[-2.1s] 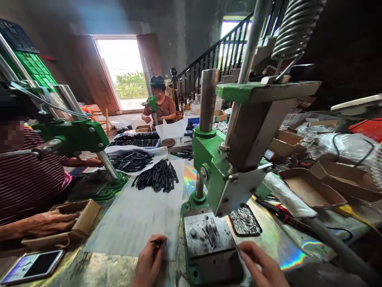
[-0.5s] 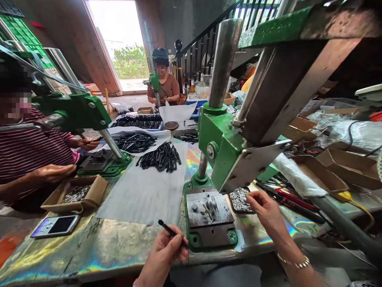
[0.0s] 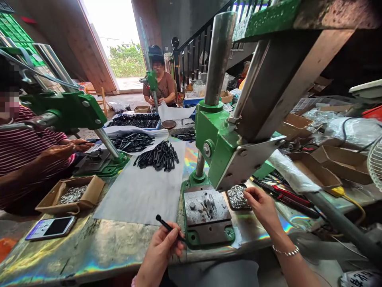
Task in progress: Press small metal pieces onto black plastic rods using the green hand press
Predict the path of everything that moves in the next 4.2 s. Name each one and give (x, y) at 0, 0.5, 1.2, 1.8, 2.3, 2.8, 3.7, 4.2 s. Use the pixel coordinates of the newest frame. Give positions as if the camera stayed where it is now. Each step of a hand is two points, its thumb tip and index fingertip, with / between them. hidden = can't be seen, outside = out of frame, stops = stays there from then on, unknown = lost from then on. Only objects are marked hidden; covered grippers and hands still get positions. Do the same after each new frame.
black plastic rod: (171, 230) (171, 229) (180, 228) (185, 231) (181, 230) (186, 232) (211, 201) (211, 203)
small metal piece: (244, 190) (241, 192) (202, 241) (197, 243) (195, 242) (201, 245) hidden hidden
left hand: (179, 229)/(179, 230) (179, 228)/(180, 230) (185, 228)/(186, 229) (188, 229)/(190, 229) (188, 230)/(189, 231) (191, 230)/(193, 233) (218, 192)/(215, 199) (215, 193)/(212, 199)
right hand: (244, 192)/(244, 194) (241, 194)/(239, 194) (203, 240)/(202, 241) (198, 243)/(198, 249) (197, 241)/(197, 251) (209, 240)/(204, 238) (217, 225)/(215, 234) (217, 226)/(215, 234)

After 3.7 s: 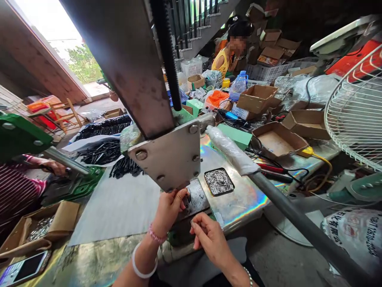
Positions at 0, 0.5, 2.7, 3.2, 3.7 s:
black plastic rod: (182, 199) (185, 201) (190, 191) (188, 188) (160, 202)
left hand: (187, 189)/(188, 195) (187, 189)/(187, 195) (190, 195)/(192, 197) (187, 193)/(190, 193) (164, 199)/(172, 204)

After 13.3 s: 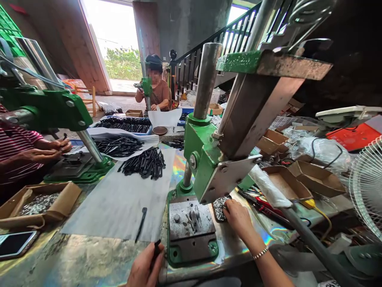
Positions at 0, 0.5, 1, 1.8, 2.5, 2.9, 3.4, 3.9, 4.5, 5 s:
black plastic rod: (155, 254) (155, 255) (161, 261) (169, 262) (167, 258) (165, 257) (172, 225) (189, 203) (195, 211) hidden
small metal piece: hidden (225, 201) (230, 201) (183, 273) (179, 265) (179, 265) (186, 233) (201, 213) hidden hidden
left hand: (162, 257)/(164, 249) (161, 257)/(164, 251) (165, 264)/(171, 261) (172, 265)/(176, 257) (171, 260)/(174, 254) (171, 258)/(175, 254) (178, 224)/(179, 226) (198, 205)/(196, 209) (200, 206)/(200, 212) (201, 207)/(200, 213)
right hand: (226, 209)/(225, 209) (225, 201)/(226, 206) (231, 201)/(232, 201) (188, 266)/(185, 273) (187, 268)/(180, 269) (185, 269)/(184, 279) (200, 247)/(199, 252) (203, 241)/(201, 248) stops

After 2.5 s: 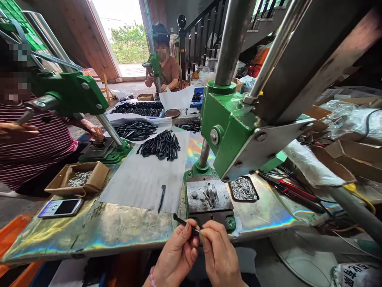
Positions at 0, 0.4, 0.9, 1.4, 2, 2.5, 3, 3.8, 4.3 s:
black plastic rod: (187, 226) (185, 225) (190, 199) (206, 181) (212, 188) hidden hidden hidden hidden
small metal piece: (198, 232) (198, 232) (204, 207) (218, 190) hidden hidden hidden hidden hidden
left hand: (190, 227)/(193, 223) (191, 226)/(194, 223) (196, 198)/(197, 201) (215, 183)/(213, 186) (217, 184)/(216, 189) (218, 185)/(217, 190) (218, 184)/(216, 190) (218, 184)/(214, 195) (218, 186)/(218, 190)
right hand: (206, 235)/(200, 235) (205, 235)/(204, 243) (217, 219)/(216, 223) (220, 214)/(218, 220) stops

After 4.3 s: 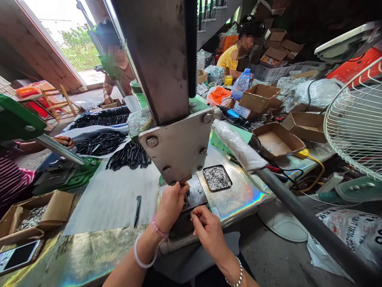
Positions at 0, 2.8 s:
left hand: (187, 186)/(188, 190) (165, 181)/(168, 185)
right hand: (193, 214)/(192, 219) (196, 245)/(197, 247)

